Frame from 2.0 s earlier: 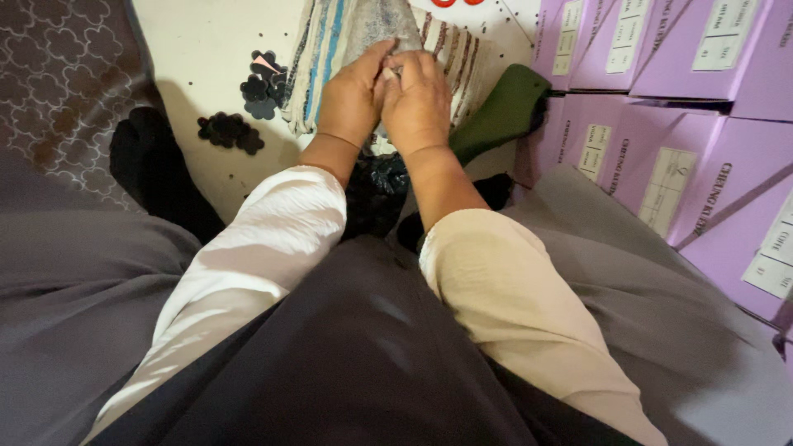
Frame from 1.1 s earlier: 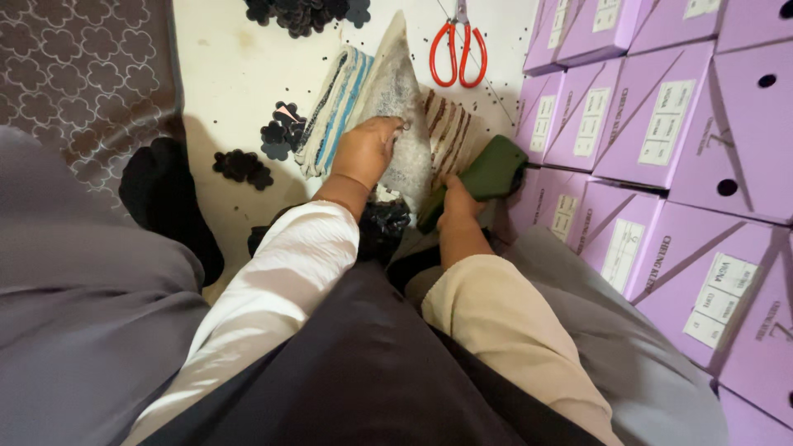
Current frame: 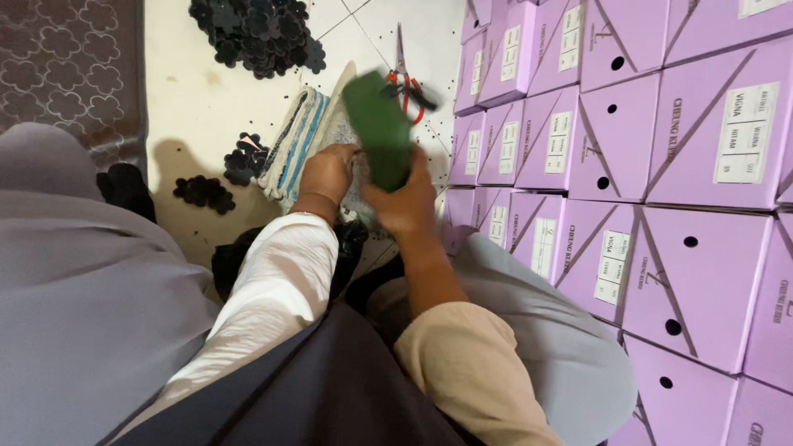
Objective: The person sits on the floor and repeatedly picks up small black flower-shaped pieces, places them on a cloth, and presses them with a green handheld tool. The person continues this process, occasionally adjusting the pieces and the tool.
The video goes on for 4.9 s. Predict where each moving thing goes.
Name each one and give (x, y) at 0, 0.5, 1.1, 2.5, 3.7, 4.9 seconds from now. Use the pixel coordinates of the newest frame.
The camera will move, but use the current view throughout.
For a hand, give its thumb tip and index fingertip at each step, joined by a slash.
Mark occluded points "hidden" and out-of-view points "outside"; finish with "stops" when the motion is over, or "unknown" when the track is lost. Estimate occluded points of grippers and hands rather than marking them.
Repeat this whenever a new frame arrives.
green sandal-shaped tool with black strap: (382, 139) (455, 119) (404, 144) (392, 140) (425, 118) (436, 205)
right hand: (364, 188)/(408, 142) (379, 158)/(412, 132) (364, 184)/(392, 150) (370, 179)/(412, 147) (377, 167)/(423, 135) (420, 201)/(438, 205)

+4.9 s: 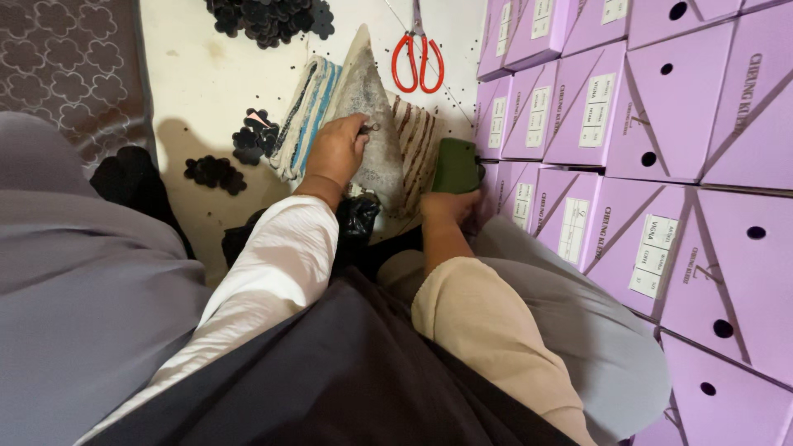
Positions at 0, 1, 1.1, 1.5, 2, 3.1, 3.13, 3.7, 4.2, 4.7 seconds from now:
thin metal punch: (369, 126) (374, 113) (376, 106) (384, 101) (379, 96) (379, 139) (379, 138) (379, 137) (378, 139) (384, 119)
black flower-shaped piece: (370, 125) (366, 103) (367, 95) (374, 89) (370, 84) (254, 16) (251, 8) hidden hidden hidden
black flower-shaped piece: hidden hidden hidden hidden hidden hidden hidden hidden (231, 147) (351, 125)
left hand: (365, 137)/(365, 118) (366, 113)/(357, 104) (365, 102)/(358, 95) (369, 99)/(364, 95) (364, 91)/(358, 86) (256, 24)/(251, 19) (251, 22)/(242, 16) (235, 130)/(223, 123) (243, 138)/(230, 136) (343, 130)/(338, 131)
right hand: (438, 175)/(457, 178) (383, 123)/(384, 116) (383, 119)/(386, 111) (394, 114)/(395, 120) (388, 104)/(384, 118) (381, 145)/(378, 160) (381, 145)/(378, 160) (381, 148)/(380, 157) (376, 148)/(376, 159) (381, 119)/(385, 109)

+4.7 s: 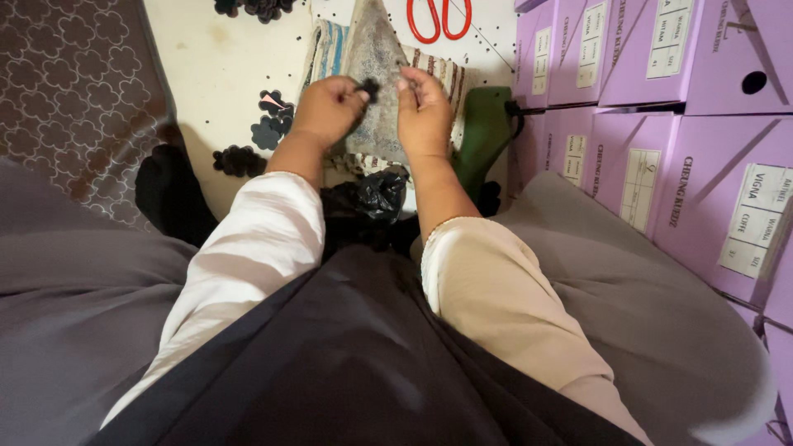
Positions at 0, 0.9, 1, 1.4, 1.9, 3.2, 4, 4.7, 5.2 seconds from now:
thin metal punch: (401, 74) (381, 95) (381, 94) (380, 94) (380, 93) (378, 94) (375, 93) (378, 84) (377, 83)
left hand: (361, 95)/(356, 98) (366, 100)/(346, 101) (366, 100)/(347, 100) (366, 101)/(347, 101) (362, 103)/(336, 104) (365, 101)/(335, 97) (374, 99)/(376, 81) stops
right hand: (398, 76)/(402, 62) (393, 91)/(394, 91) (393, 90)/(393, 90) (391, 90)/(392, 90) (389, 89)/(391, 87) (389, 93)/(391, 90) (377, 90)/(379, 87) (484, 120)/(505, 141) (468, 115)/(470, 126)

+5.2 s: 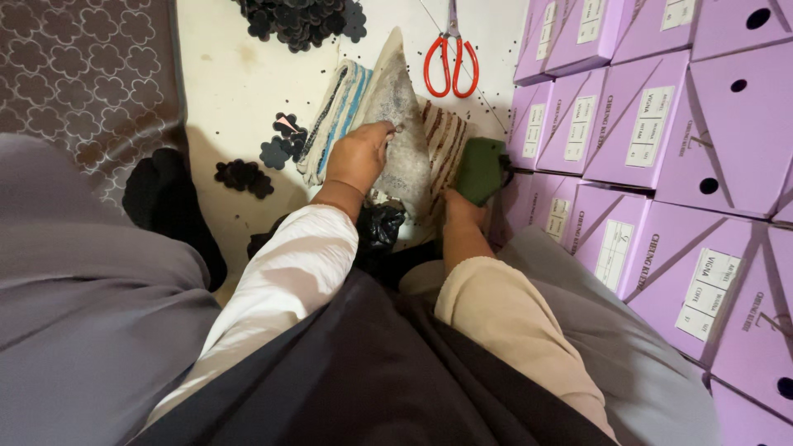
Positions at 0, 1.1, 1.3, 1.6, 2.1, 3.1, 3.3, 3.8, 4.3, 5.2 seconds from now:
green sandal-shaped tool with black strap: (476, 180) (420, 140) (471, 95) (421, 144) (412, 150) (424, 132) (417, 143) (417, 144) (414, 152) (457, 136)
right hand: (465, 168)/(463, 177) (396, 176)/(454, 134) (411, 149)/(462, 122) (394, 182)/(431, 154) (391, 190)/(421, 153) (398, 173)/(431, 141) (397, 185)/(438, 147) (395, 187)/(434, 151) (397, 190)/(432, 152) (420, 170)/(460, 148)

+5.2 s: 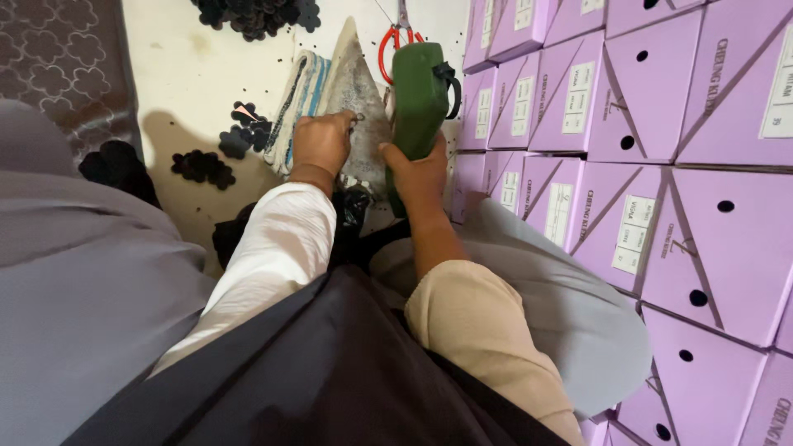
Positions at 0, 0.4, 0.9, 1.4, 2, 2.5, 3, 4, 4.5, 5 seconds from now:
green sandal-shaped tool with black strap: (415, 114) (412, 143) (426, 169) (446, 169) stops
thin metal punch: (354, 118) (354, 118) (354, 118) (379, 110) (394, 92) (384, 101) (375, 137) (371, 148) (378, 150) hidden
black flower-shaped piece: (357, 118) (357, 118) (357, 118) (369, 98) (385, 74) (370, 73) (298, 59) outside stops
black flower-shaped piece: hidden hidden hidden hidden hidden hidden hidden hidden (280, 117) (322, 151)
left hand: (346, 122)/(352, 120) (353, 125)/(352, 122) (352, 123)/(352, 120) (374, 111)/(375, 103) (381, 82)/(375, 74) (365, 77)/(360, 68) (305, 58)/(303, 54) (240, 113)/(232, 109) (281, 105)/(258, 93) (336, 143)/(326, 129)
right hand: (382, 149)/(418, 128) (389, 163)/(421, 158) (413, 172)/(453, 170) (388, 114)/(387, 107) (400, 109)/(405, 108) (394, 107)/(379, 125) (382, 137)/(371, 155) (365, 149)/(366, 160) (381, 160)/(386, 163) (372, 164)/(371, 157)

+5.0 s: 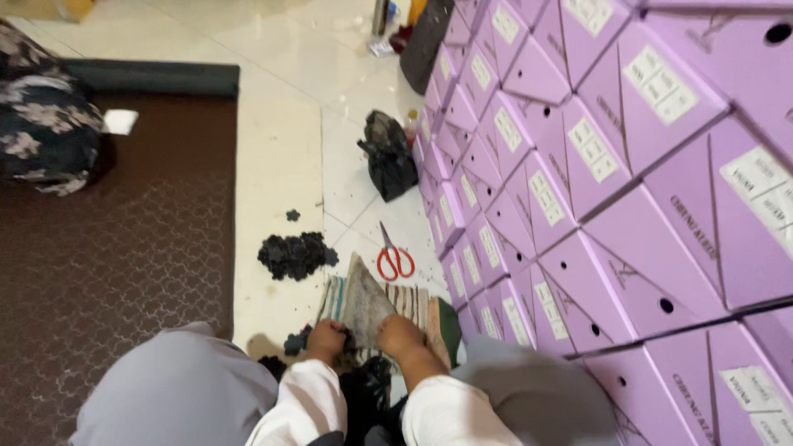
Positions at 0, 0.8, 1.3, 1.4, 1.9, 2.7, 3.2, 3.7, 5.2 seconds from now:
green sandal-shaped tool with black strap: (445, 327) (445, 327) (445, 327) (445, 327) (442, 322) (435, 323) (359, 276) (384, 298) (432, 324)
thin metal punch: hidden hidden hidden hidden (345, 298) (333, 295) hidden hidden (322, 297)
black flower-shaped piece: (346, 334) (360, 311) stops
left hand: (351, 323)/(344, 317) (358, 308)/(356, 295) (385, 316)/(385, 307) (384, 313)/(383, 307) (353, 302)/(347, 294) (340, 302)/(336, 299) (350, 266)/(356, 265) (362, 285)/(364, 277) (336, 290)/(333, 288)
right hand: (377, 331)/(378, 328) (382, 333)/(385, 336) (385, 299)/(389, 299) (382, 295)/(388, 295) (409, 310)/(436, 322) (413, 329)/(433, 328) (356, 308)/(383, 271) (371, 314)/(379, 295) (420, 311)/(407, 328)

